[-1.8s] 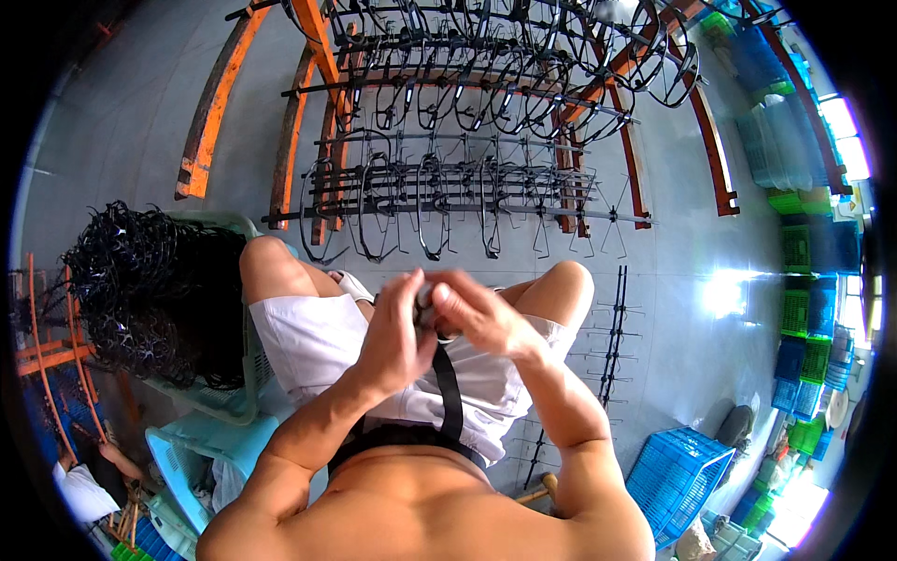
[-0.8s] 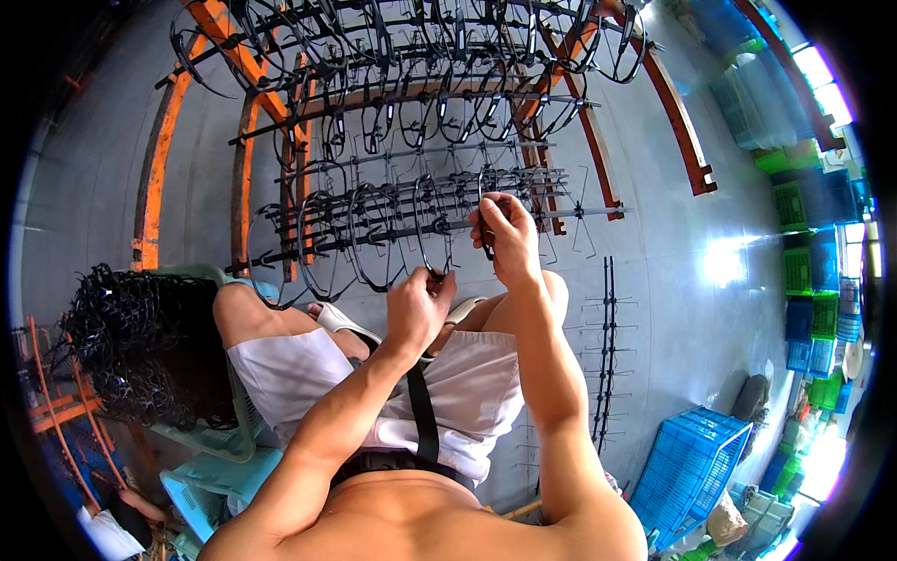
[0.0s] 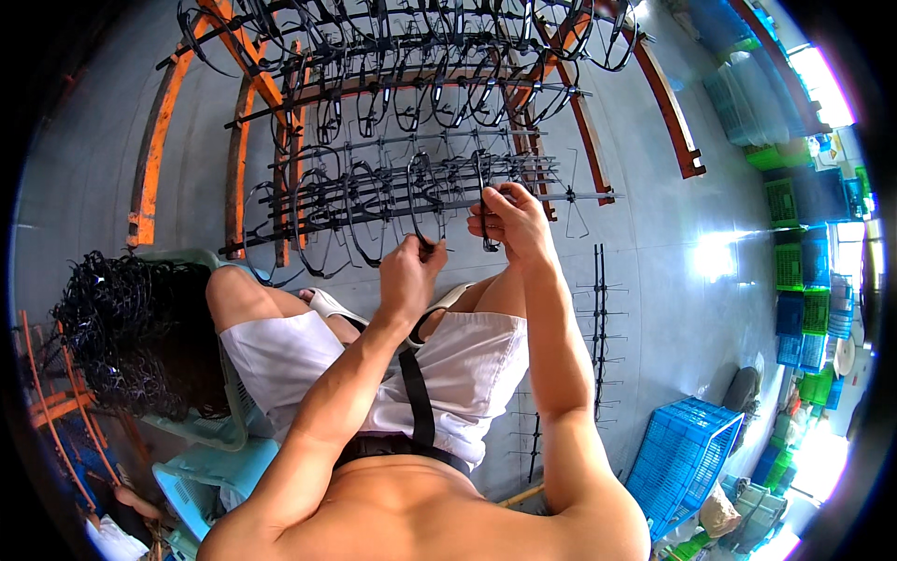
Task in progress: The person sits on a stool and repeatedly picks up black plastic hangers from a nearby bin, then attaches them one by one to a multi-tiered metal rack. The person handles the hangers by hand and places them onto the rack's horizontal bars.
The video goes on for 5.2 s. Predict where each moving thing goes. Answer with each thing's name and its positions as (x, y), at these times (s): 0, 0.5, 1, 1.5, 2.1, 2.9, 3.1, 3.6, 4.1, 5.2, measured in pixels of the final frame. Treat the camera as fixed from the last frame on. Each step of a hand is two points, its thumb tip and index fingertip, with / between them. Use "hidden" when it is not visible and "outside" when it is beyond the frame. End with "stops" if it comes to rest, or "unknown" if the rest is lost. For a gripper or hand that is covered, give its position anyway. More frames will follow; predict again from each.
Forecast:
bunch of black plastic hangers: hidden hidden hidden (102, 333) (179, 353) (214, 382) (261, 367) (332, 360) (354, 387) (364, 294)
black plastic hanger: hidden hidden hidden hidden hidden hidden hidden (412, 402) (622, 227) (523, 191)
left hand: (443, 242)/(429, 250) (210, 314)/(200, 312) (177, 296)/(179, 306) (113, 329)/(80, 324) (208, 376)/(167, 352) (203, 406)/(222, 355) (295, 405)/(298, 347) (396, 401)/(400, 385) (447, 403)/(445, 389) (439, 266)/(432, 259)
right hand: (487, 188)/(484, 192) (422, 269)/(416, 258) (262, 348)/(259, 333) (223, 341)/(224, 330) (175, 333)/(178, 341) (295, 366)/(315, 321) (328, 391)/(323, 352) (432, 390)/(428, 386) (639, 254)/(635, 234) (520, 191)/(519, 189)

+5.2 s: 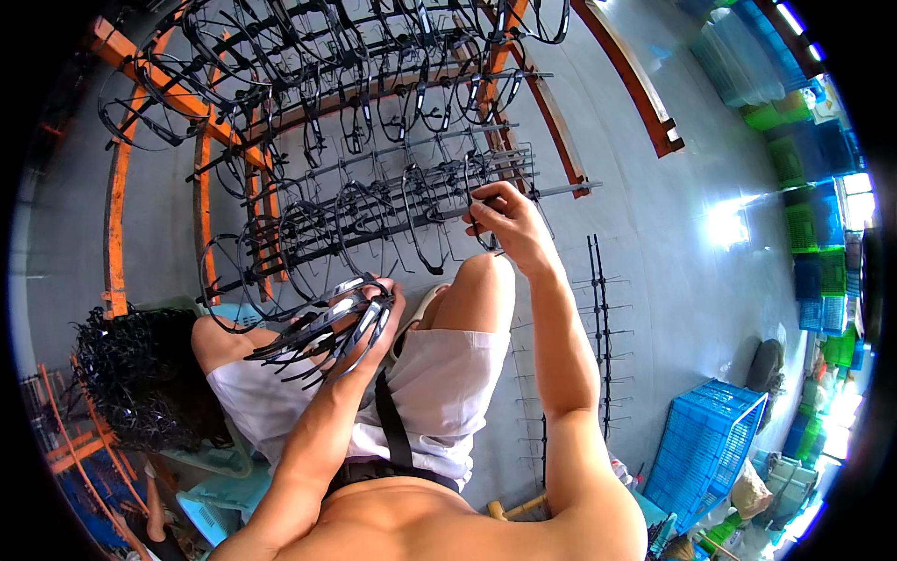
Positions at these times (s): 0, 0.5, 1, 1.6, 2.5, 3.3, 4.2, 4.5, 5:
bunch of black plastic hangers: (325, 331) (329, 333) (331, 329) (339, 360) (383, 321) (383, 311) stops
black plastic hanger: hidden hidden hidden (401, 368) (518, 194) (525, 192) (530, 204) stops
left hand: (399, 293)/(390, 288) (392, 294)/(386, 290) (392, 302)/(389, 291) (388, 362)/(393, 350) (457, 301)/(449, 274) (453, 289)/(447, 271) stops
right hand: (473, 204)/(474, 200) (483, 212)/(484, 213) (481, 206)/(484, 204) (403, 376)/(398, 342) (511, 188)/(509, 189) (522, 187)/(521, 179) (528, 198)/(526, 196) (530, 203)/(526, 202) (526, 192)/(524, 189)

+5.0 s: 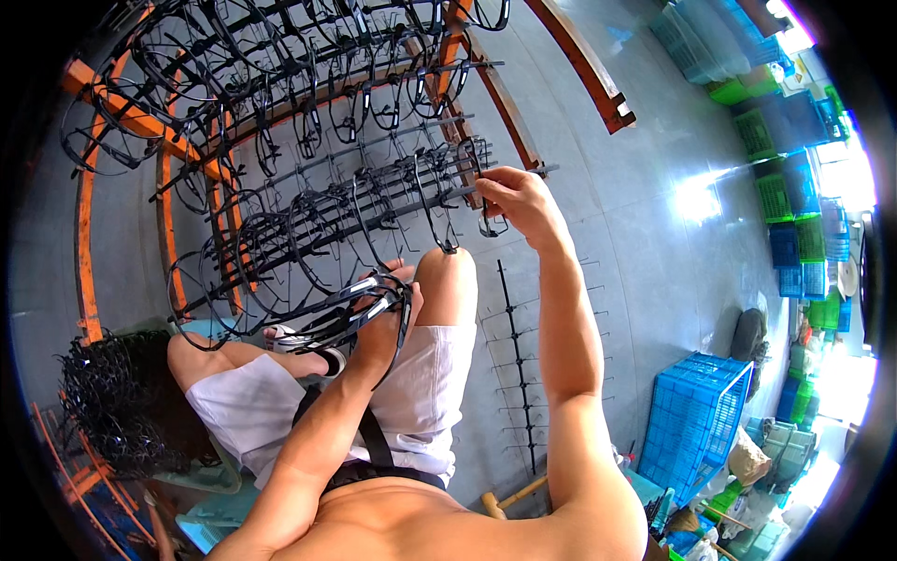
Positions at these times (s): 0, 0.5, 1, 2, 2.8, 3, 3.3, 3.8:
bunch of black plastic hangers: (348, 314) (350, 312) (349, 312) (353, 350) (270, 401) (252, 407) (265, 370) (304, 323)
black plastic hanger: hidden hidden hidden hidden (326, 394) (423, 329) (607, 170) (503, 169)
black metal bar with wire hooks: (367, 227) (367, 227) (367, 227) (344, 234) (363, 229) stops
left hand: (415, 289)/(407, 272) (417, 286)/(407, 268) (417, 289)/(409, 270) (418, 337)/(415, 324) (344, 390)/(339, 396) (325, 372)/(317, 380) (340, 342)/(301, 283) (373, 292)/(372, 282)
right hand: (478, 181)/(477, 178) (480, 193)/(481, 180) (484, 189)/(485, 176) (475, 147)/(486, 143) (343, 359)/(342, 382) (451, 308)/(432, 315) (643, 187)/(624, 166) (534, 164)/(512, 154)

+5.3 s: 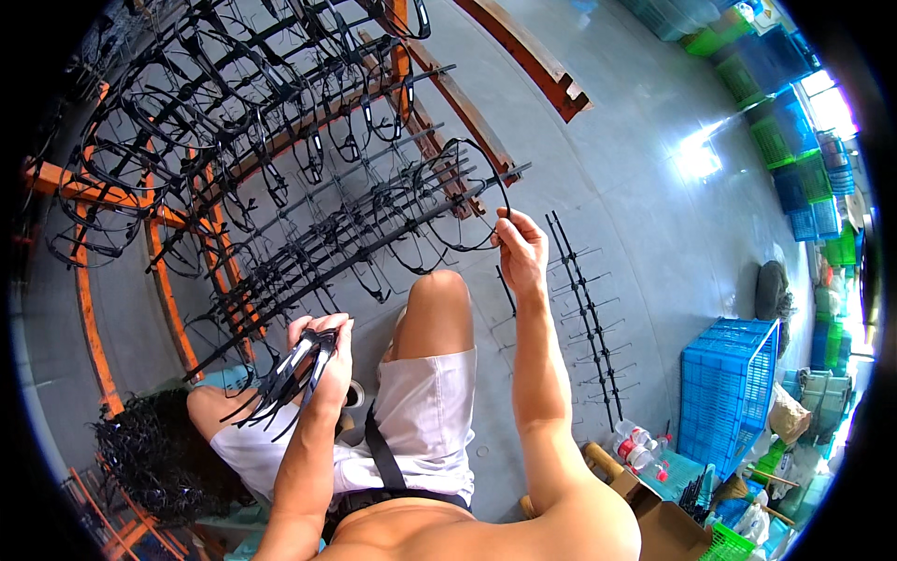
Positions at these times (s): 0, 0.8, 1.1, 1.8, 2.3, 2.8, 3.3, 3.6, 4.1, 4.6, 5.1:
bunch of black plastic hangers: (292, 373) (328, 416) (309, 431) (304, 385) (303, 387) (298, 384) (286, 377) (302, 415) (296, 405) (296, 369) (296, 370)
black plastic hanger: hidden (384, 395) (554, 273) (437, 209) (434, 213) (433, 220) (427, 213) stops
black plastic hanger: hidden hidden hidden hidden hidden hidden hidden (365, 355) (499, 260) (385, 261) (371, 240)
left hand: (346, 325)/(341, 320) (407, 399)/(423, 400) (365, 373)/(362, 350) (352, 332)/(347, 325) (352, 330)/(346, 321) (349, 322)/(342, 313) (328, 363)/(350, 337) (371, 388)/(366, 362) (357, 365)/(343, 339) (351, 326)/(346, 324) (355, 327)/(351, 326)
right hand: (500, 224)/(499, 208) (395, 369)/(390, 399) (587, 292)/(558, 293) (442, 195)/(430, 194) (451, 208)/(436, 204) (454, 256)/(452, 247) (366, 387)/(358, 346) (377, 352)/(378, 343) (537, 280)/(515, 280) (393, 242)/(398, 233) (393, 227)/(382, 224)

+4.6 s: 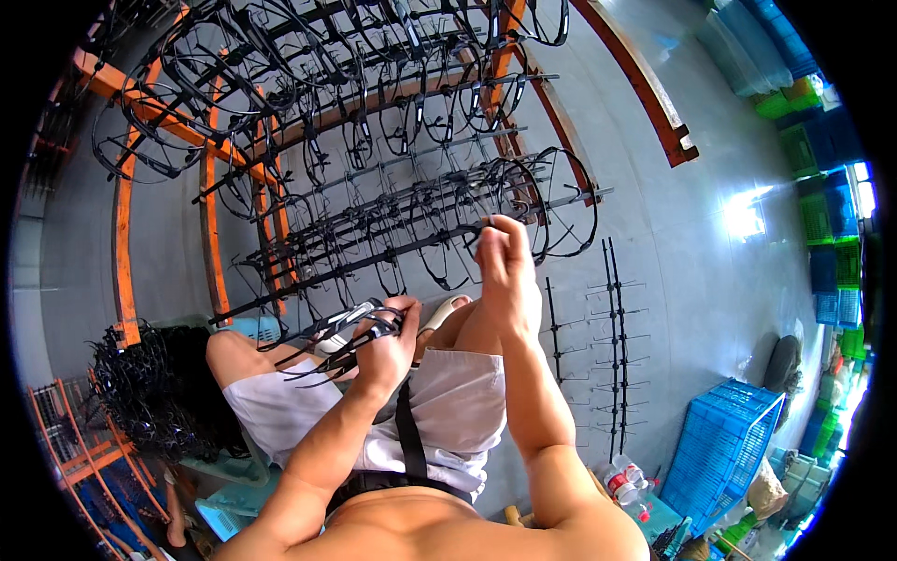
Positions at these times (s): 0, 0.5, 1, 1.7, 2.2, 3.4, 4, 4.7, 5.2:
bunch of black plastic hangers: (348, 337) (347, 338) (345, 340) (329, 339) (306, 389) (293, 349) (292, 351) (290, 386) (306, 424)
black plastic hanger: (474, 250) (461, 225) stops
black plastic hanger: hidden hidden hidden hidden (439, 336) (402, 239) (404, 247) (395, 250) (395, 250)
black plastic hanger: hidden hidden hidden hidden hidden hidden hidden (334, 394) (350, 364)
left hand: (416, 305)/(412, 302) (420, 306)/(415, 305) (418, 304)/(413, 301) (382, 318)/(402, 300) (385, 377)/(406, 372) (359, 320)/(358, 312) (357, 311)/(353, 304) (352, 408)/(319, 350) (367, 405)/(355, 399)
right hand: (484, 232)/(488, 224) (483, 217)/(471, 211) (488, 256)/(483, 240) (470, 310)/(475, 305) (478, 333)/(458, 338) (414, 221)/(416, 229) (422, 290)/(432, 262) (345, 378)/(345, 390) (366, 372)/(363, 344)

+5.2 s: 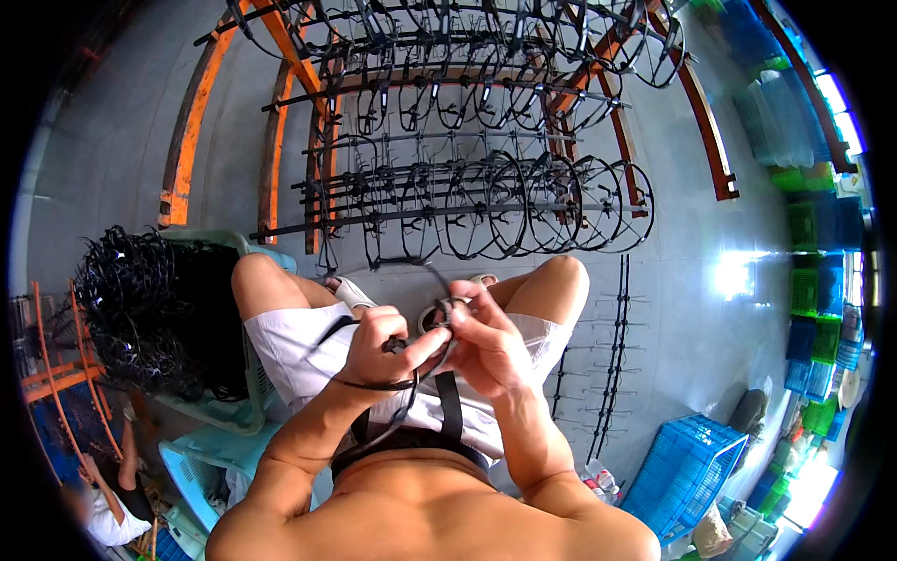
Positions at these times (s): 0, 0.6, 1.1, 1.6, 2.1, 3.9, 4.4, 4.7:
bunch of black plastic hangers: (367, 362) (319, 286) (315, 293) (311, 290) (313, 288) (311, 253) (358, 313) (485, 266)
black plastic hanger: (437, 302) (466, 201) (439, 204) (435, 205) (438, 203) (445, 212) (432, 211) (432, 211)
left hand: (435, 350)/(443, 336) (389, 276)/(385, 261) (389, 278)/(386, 271) (388, 278)/(386, 269) (389, 277)/(386, 267) (393, 261)/(387, 253) (368, 351)/(357, 295) (367, 342)/(362, 331)
right hand: (460, 309)/(453, 285) (480, 204)/(483, 190) (457, 200)/(466, 188) (461, 193)/(463, 181) (461, 189)/(460, 176) (445, 256)/(461, 231) (390, 323)/(365, 331) (491, 299)/(474, 294)

